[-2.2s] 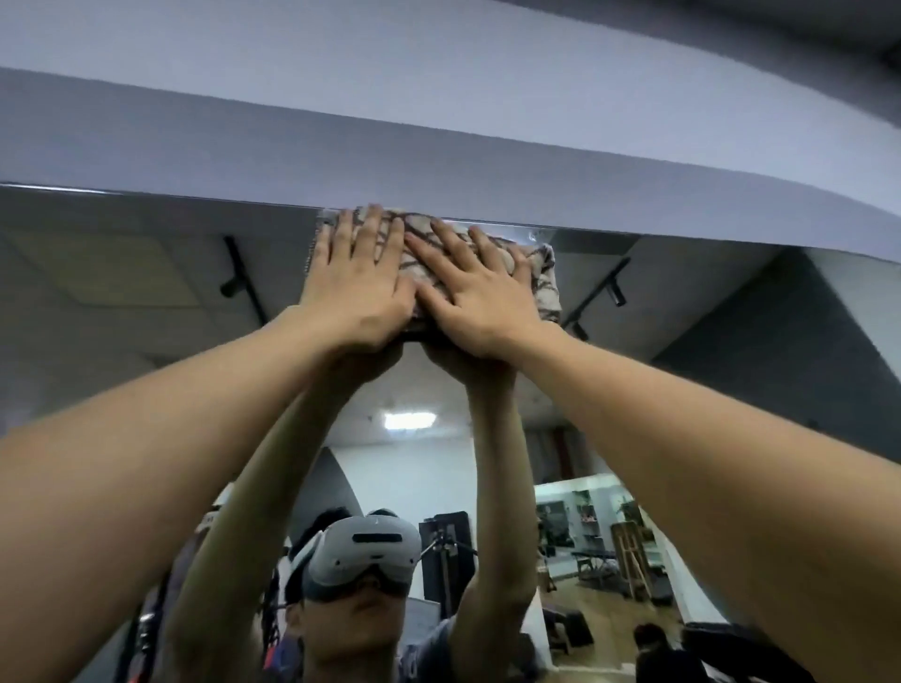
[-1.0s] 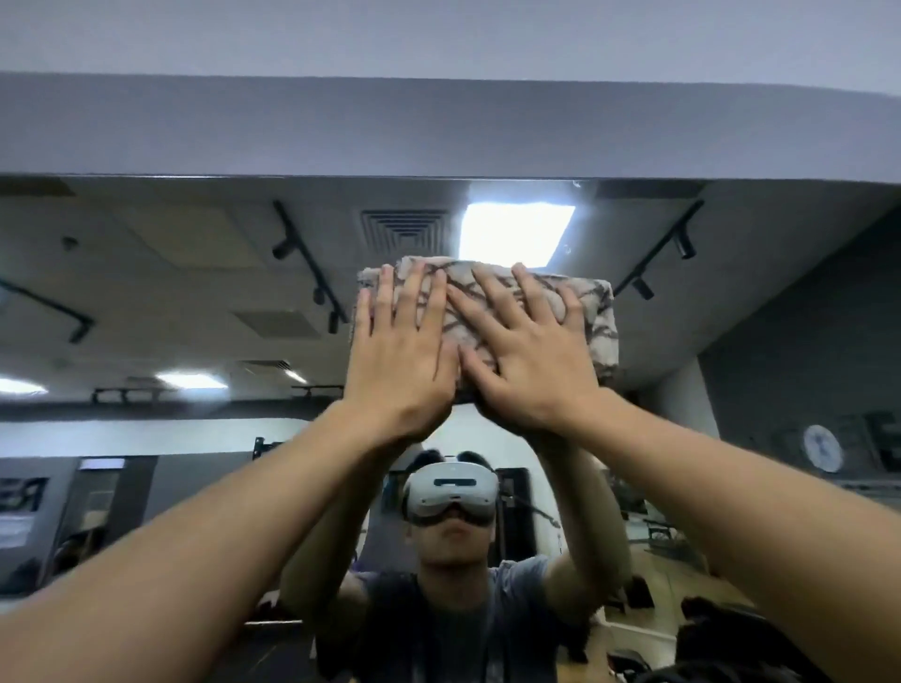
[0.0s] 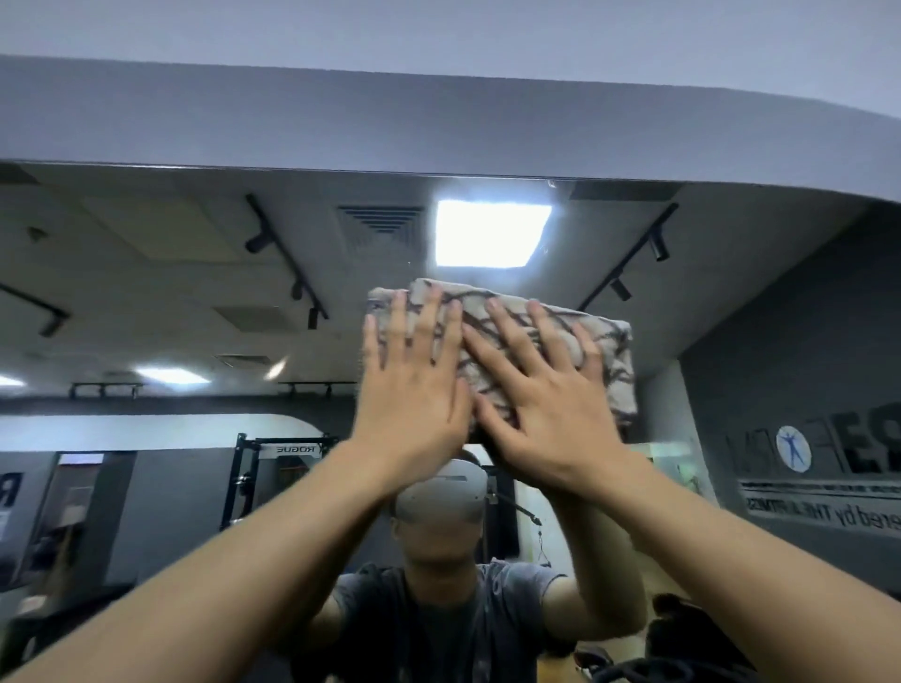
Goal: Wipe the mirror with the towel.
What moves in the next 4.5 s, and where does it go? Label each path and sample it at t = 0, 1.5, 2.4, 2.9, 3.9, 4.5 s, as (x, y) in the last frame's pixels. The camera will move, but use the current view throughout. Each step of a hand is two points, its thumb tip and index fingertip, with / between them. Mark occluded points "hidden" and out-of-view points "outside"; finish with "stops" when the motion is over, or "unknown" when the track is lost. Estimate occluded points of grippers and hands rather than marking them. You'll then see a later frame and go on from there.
folded patterned towel: (496, 359) (540, 236) (719, 219) (766, 339) (775, 240) outside
left hand: (474, 376)/(457, 300) (499, 236)/(485, 180) (684, 213)/(665, 168) (735, 354)/(705, 290) (779, 238)/(722, 192) outside
right hand: (492, 393)/(484, 328) (529, 252)/(519, 206) (717, 218)/(696, 175) (770, 381)/(735, 319) (791, 259)/(764, 215) outside

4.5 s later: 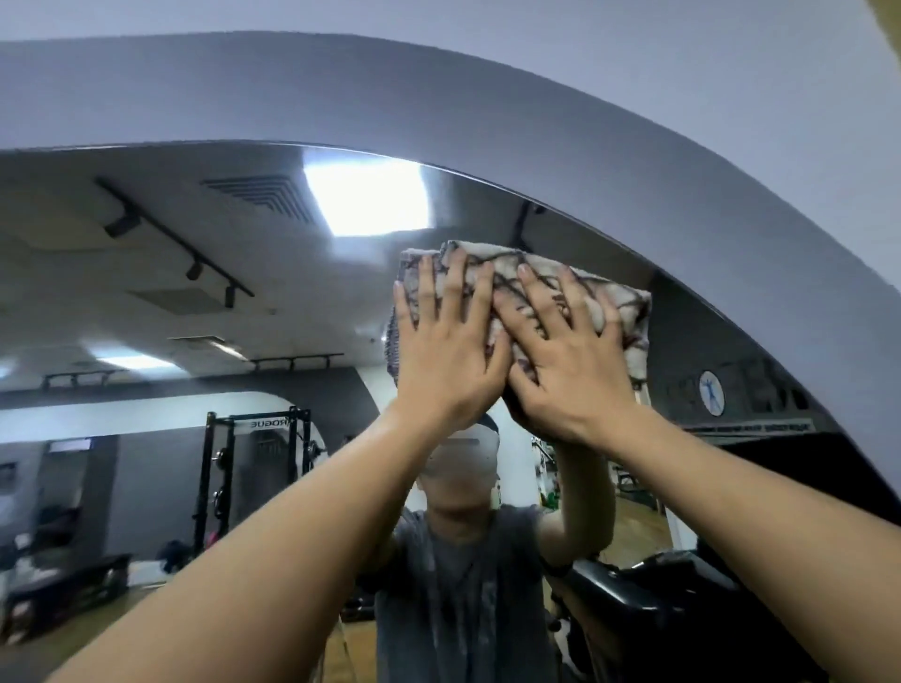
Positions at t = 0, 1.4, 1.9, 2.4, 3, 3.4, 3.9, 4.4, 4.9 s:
folded patterned towel: (518, 324) (455, 262) (638, 524) (669, 314) (654, 528) (478, 236) (407, 417) (283, 329) (179, 339)
left hand: (499, 330)/(480, 270) (433, 267)/(408, 211) (621, 560)/(593, 471) (671, 335)/(639, 266) (629, 583)/(598, 481) (454, 254)/(426, 194) (356, 470)/(332, 387) (249, 364)/(235, 290) (119, 394)/(115, 315)
right hand: (509, 359)/(500, 297) (446, 283)/(436, 233) (636, 572)/(620, 494) (679, 341)/(670, 285) (643, 583)/(625, 503) (458, 258)/(452, 208) (373, 477)/(369, 403) (256, 360)/(261, 301) (138, 399)/(146, 331)

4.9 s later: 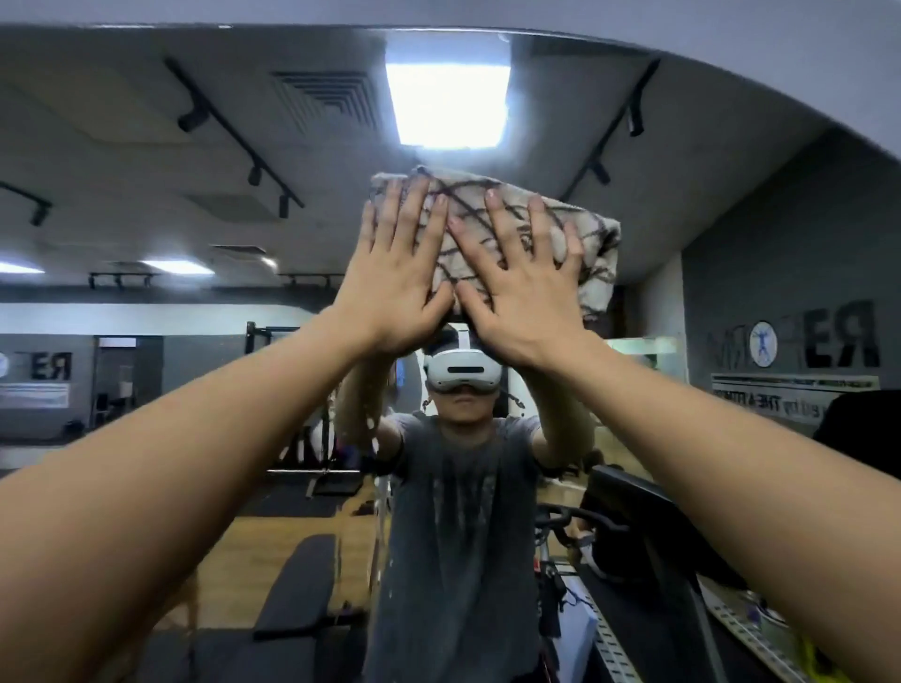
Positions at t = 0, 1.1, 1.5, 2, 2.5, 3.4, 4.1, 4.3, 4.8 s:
folded patterned towel: (493, 246) (162, 305) (187, 287) (440, 293) (205, 366) (283, 277) (73, 198) (48, 151) outside
left hand: (441, 295)/(423, 218) (120, 316)/(104, 253) (156, 310)/(136, 239) (410, 320)/(400, 249) (166, 396)/(148, 325) (246, 318)/(242, 248) (29, 227)/(32, 156) (3, 172)/(2, 101) outside
right hand: (456, 301)/(455, 237) (137, 324)/(133, 258) (171, 309)/(165, 248) (429, 318)/(436, 258) (187, 388)/(177, 327) (266, 310)/(268, 253) (42, 212)/(46, 157) (19, 154)/(21, 98) outside

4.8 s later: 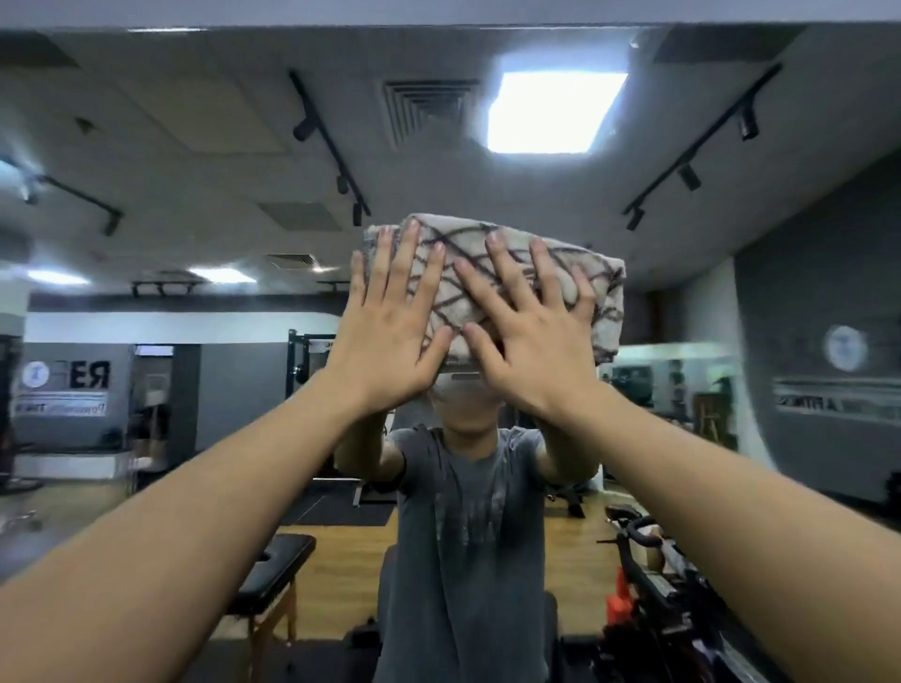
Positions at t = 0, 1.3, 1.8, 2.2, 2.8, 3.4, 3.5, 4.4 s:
folded patterned towel: (490, 293) (366, 165) (252, 438) (203, 304) (144, 138) (46, 418) (22, 420) outside
left hand: (442, 339)/(424, 261) (338, 175)/(331, 108) (218, 456)/(207, 382) (163, 306)/(156, 233) (114, 159)/(113, 91) (5, 436)/(5, 361) outside outside
right hand: (466, 339)/(465, 274) (363, 183)/(360, 133) (251, 470)/(242, 406) (185, 313)/(182, 255) (131, 162)/(132, 111) (37, 452)/(36, 387) (20, 455)/(21, 390) outside

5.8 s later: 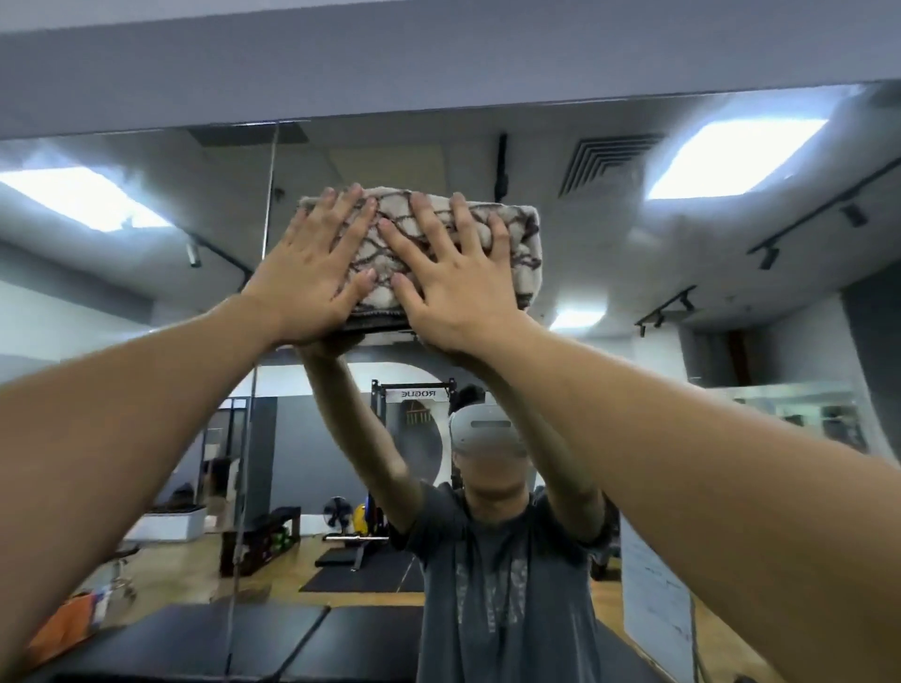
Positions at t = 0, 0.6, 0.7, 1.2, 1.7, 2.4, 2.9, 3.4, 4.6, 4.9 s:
folded patterned towel: (417, 256) (397, 440) (486, 435) (432, 304) (326, 554) (417, 394) (554, 351) (656, 639) (716, 558) (882, 626)
left hand: (362, 275)/(353, 213) (367, 466)/(343, 388) (441, 457)/(416, 378) (380, 328)/(363, 261) (280, 585)/(267, 497) (391, 415)/(366, 333) (523, 378)/(503, 301) outside/(605, 582) (693, 595)/(653, 491) (854, 669)/(801, 552)
right hand: (385, 277)/(377, 223) (405, 473)/(385, 406) (479, 468)/(458, 396) (404, 326)/(396, 272) (310, 592)/(307, 517) (419, 417)/(409, 350) (558, 382)/(552, 320) outside/(657, 602) (735, 596)/(716, 514) outside/(869, 578)

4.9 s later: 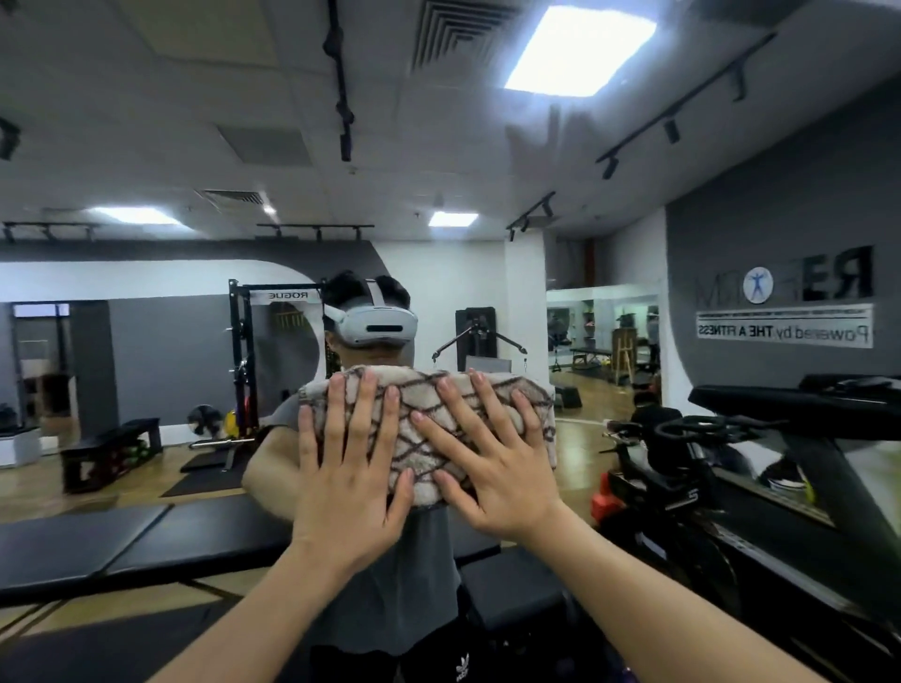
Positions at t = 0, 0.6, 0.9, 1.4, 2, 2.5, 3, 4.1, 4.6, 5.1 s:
folded patterned towel: (428, 437) (531, 191) (530, 173) (555, 388) (716, 288) (650, 223) (717, 380) (837, 236) (870, 394) outside
left hand: (404, 468)/(383, 390) (504, 215)/(485, 135) (503, 201)/(485, 120) (531, 419)/(520, 343) (690, 312)/(688, 243) (620, 253)/(606, 181) (696, 410)/(683, 343) (819, 266)/(821, 206) (854, 418)/(851, 360) outside
right hand: (439, 463)/(426, 404) (536, 219)/(524, 156) (534, 202)/(527, 142) (563, 416)/(558, 361) (718, 313)/(710, 261) (653, 255)/(644, 201) (727, 405)/(718, 357) (841, 270)/(839, 225) (876, 416)/(869, 373) outside

